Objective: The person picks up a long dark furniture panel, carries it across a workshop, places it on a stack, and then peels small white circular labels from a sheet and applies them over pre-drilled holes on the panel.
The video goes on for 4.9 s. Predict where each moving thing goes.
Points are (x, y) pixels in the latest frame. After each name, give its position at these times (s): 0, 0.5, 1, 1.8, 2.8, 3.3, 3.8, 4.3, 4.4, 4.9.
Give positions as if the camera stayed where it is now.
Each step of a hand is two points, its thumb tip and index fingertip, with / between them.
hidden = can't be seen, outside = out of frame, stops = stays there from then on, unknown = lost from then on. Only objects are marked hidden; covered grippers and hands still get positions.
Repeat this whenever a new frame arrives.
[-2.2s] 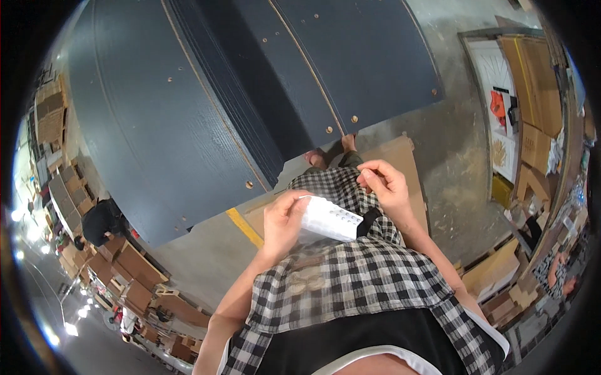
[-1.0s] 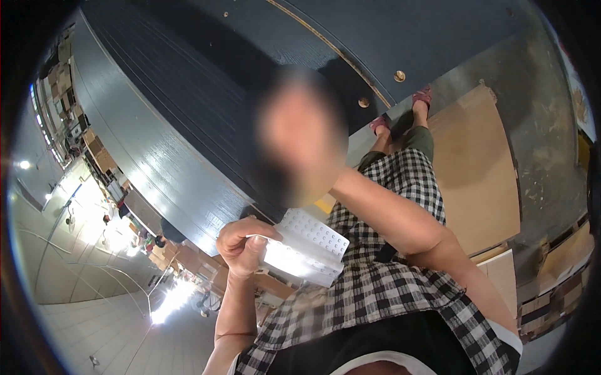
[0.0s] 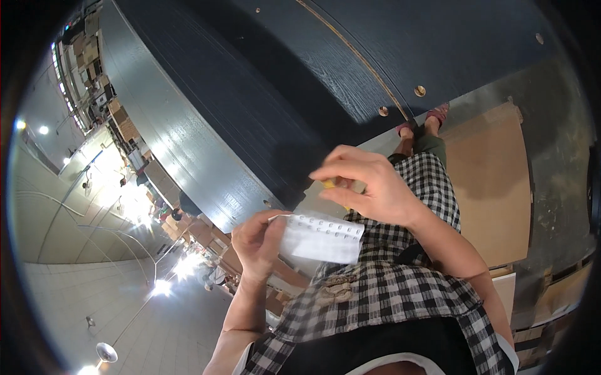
white label sheet: (321, 240) (336, 235) (333, 245) (338, 244) (306, 242) (327, 242) (340, 242) (332, 243) stops
small round white label: hidden hidden hidden hidden hidden (284, 163) (302, 166) stops
left hand: (279, 219)/(283, 214) (305, 216)/(307, 210) (297, 233)/(302, 224) (301, 237)/(308, 226) (286, 220)/(288, 210) (285, 231)/(293, 220) (299, 237)/(305, 221) (295, 238)/(302, 221) (293, 239)/(299, 222) (293, 228)/(296, 218)
right hand: (324, 201)/(316, 179) (343, 212)/(345, 204) (301, 173)/(305, 172) (299, 170)/(304, 161) (319, 217)/(330, 213) (289, 166)/(295, 171) (302, 171)/(313, 174) (317, 176)/(309, 158) (321, 195)/(298, 166) (350, 213)/(341, 204)

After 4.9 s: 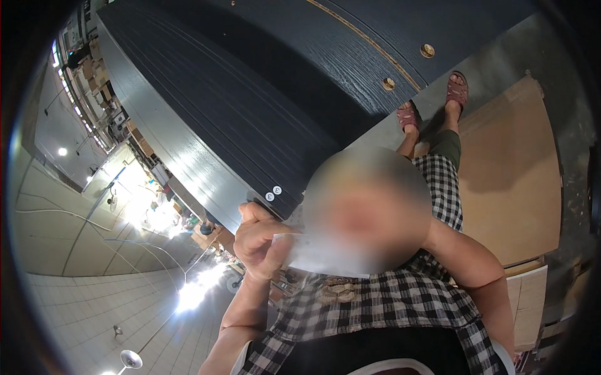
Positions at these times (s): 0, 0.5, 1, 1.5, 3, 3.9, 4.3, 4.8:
white label sheet: (324, 258) (327, 257) (332, 262) (329, 263) (329, 258) (328, 255) (328, 260) (313, 250)
left hand: (289, 241)/(292, 230) (285, 245)/(288, 236) (293, 253)/(297, 236) (293, 253)/(296, 236) (283, 255)/(285, 245) (284, 253)/(288, 241) (282, 253)/(285, 241) (283, 240)/(284, 234)
right hand: (338, 226)/(331, 217) (313, 193)/(317, 191) (297, 184)/(303, 188) (314, 203)/(296, 181) (292, 181)/(299, 184) (289, 180)/(298, 181) (318, 201)/(292, 175) (348, 231)/(351, 219)

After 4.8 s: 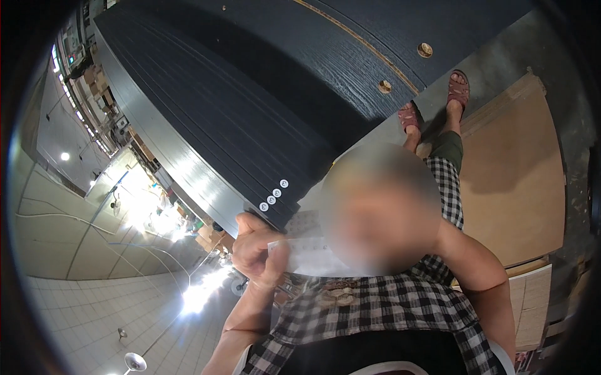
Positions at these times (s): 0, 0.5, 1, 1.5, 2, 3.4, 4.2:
white label sheet: (314, 255) (319, 254) (307, 253) (322, 259) (325, 261) (317, 258) (319, 253)
left hand: (284, 245)/(285, 239) (283, 248)/(281, 243) (281, 249)/(281, 242) (278, 253)/(280, 248) (278, 262)/(281, 253) (282, 250)/(280, 243) (285, 244)/(279, 248)
right hand: (347, 236)/(351, 224) (343, 213)/(342, 206) (344, 228)/(355, 225) (327, 201)/(331, 197) (286, 187)/(290, 188) (336, 234)/(338, 223) (333, 224)/(337, 214)

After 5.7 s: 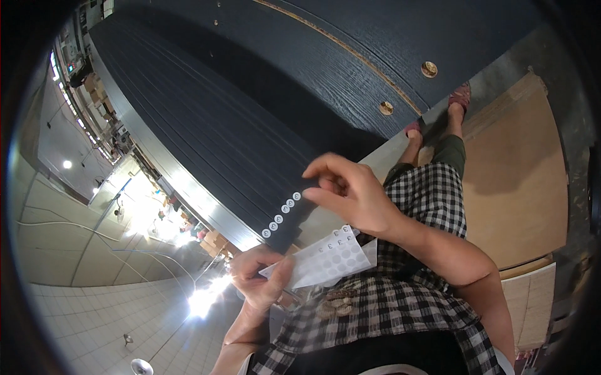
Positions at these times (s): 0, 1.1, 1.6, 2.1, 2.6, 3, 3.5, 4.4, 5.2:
small round white label: hidden (321, 197) (305, 189) (298, 187) (298, 188) stops
left hand: (289, 258)/(281, 262) (291, 259)/(281, 263) (295, 258)/(284, 262) (284, 255)/(273, 260) (284, 262)/(274, 264) (289, 261)/(279, 264) (281, 262)/(272, 264) (283, 259)/(275, 262) (282, 264)/(266, 269)
right hand: (313, 192)/(311, 183) (327, 200)/(332, 199) (308, 187)/(314, 191) (306, 185)/(311, 182) (301, 185)/(308, 187) (306, 188)/(314, 191) (313, 194)/(309, 169) (348, 231)/(355, 224) (310, 182)/(311, 186)

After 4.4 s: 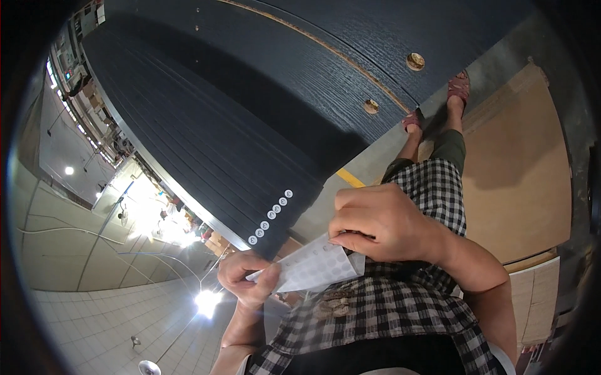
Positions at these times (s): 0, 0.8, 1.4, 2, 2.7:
right hand: (338, 236)/(345, 229) (299, 185)/(301, 189) (299, 185)/(302, 190) (302, 195)/(307, 195) (319, 207)/(303, 178)

